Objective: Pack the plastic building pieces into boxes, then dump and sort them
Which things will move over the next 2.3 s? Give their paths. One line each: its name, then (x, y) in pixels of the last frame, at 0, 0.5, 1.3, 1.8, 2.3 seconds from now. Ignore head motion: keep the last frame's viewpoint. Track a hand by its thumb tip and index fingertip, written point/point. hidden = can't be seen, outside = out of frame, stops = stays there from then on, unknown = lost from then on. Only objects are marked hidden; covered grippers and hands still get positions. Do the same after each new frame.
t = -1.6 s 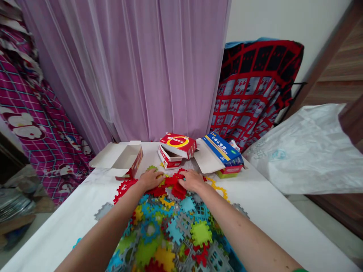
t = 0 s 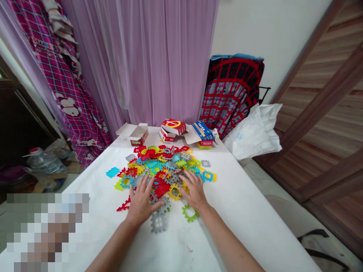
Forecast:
lime green toothed frame piece: (190, 213) (190, 211) (193, 199) (195, 192) hidden
left hand: (161, 199)/(153, 178) (166, 209)/(162, 186) (163, 199)/(164, 186) (162, 198)/(164, 186) (158, 196)/(160, 187)
right hand: (180, 187)/(180, 177) (190, 218)/(189, 206) (205, 197)/(204, 197) (197, 198)/(195, 190) (206, 201)/(207, 196)

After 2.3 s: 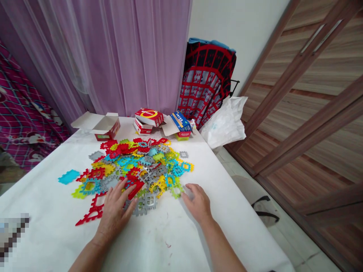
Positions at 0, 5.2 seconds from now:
left hand: (133, 198)/(135, 187) (107, 189)/(106, 180)
right hand: (184, 193)/(185, 188) (197, 148)/(198, 148)

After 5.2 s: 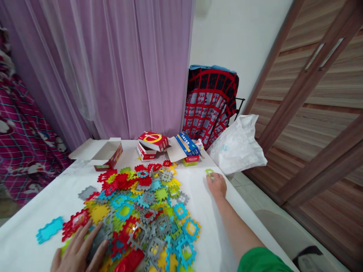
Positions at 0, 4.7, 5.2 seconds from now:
right hand: (209, 176)/(210, 175) (213, 176)/(216, 169) (211, 176)/(216, 169)

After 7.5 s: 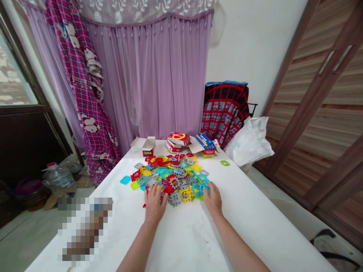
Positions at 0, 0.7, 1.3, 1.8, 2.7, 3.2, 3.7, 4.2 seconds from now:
pile of colorful plastic building pieces: (170, 178) (169, 185) (168, 186) (169, 184) stops
left hand: (163, 194)/(163, 186) (137, 178)/(133, 176) (134, 187)/(136, 184) (136, 179)/(134, 178) unknown
right hand: (205, 188)/(205, 183) (201, 176)/(201, 174) (204, 175)/(203, 175) (205, 168)/(203, 170) (208, 157)/(207, 159) (205, 153)/(202, 153) (184, 155)/(186, 154) (181, 152)/(184, 157)

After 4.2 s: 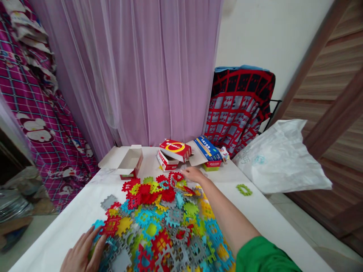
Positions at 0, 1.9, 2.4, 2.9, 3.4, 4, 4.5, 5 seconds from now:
pile of colorful plastic building pieces: (162, 227) (150, 229) (150, 229) (152, 230) (151, 232) (150, 233) (148, 232) (153, 243)

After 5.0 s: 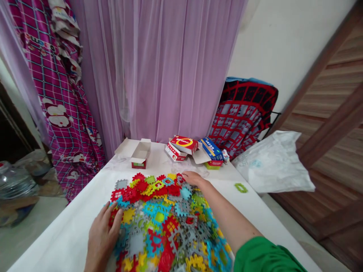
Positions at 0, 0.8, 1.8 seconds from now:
left hand: (120, 212)/(118, 205) outside/(154, 242) (148, 259)/(146, 234)
right hand: (181, 176)/(177, 176) (220, 226)/(213, 215) (243, 217)/(238, 215)

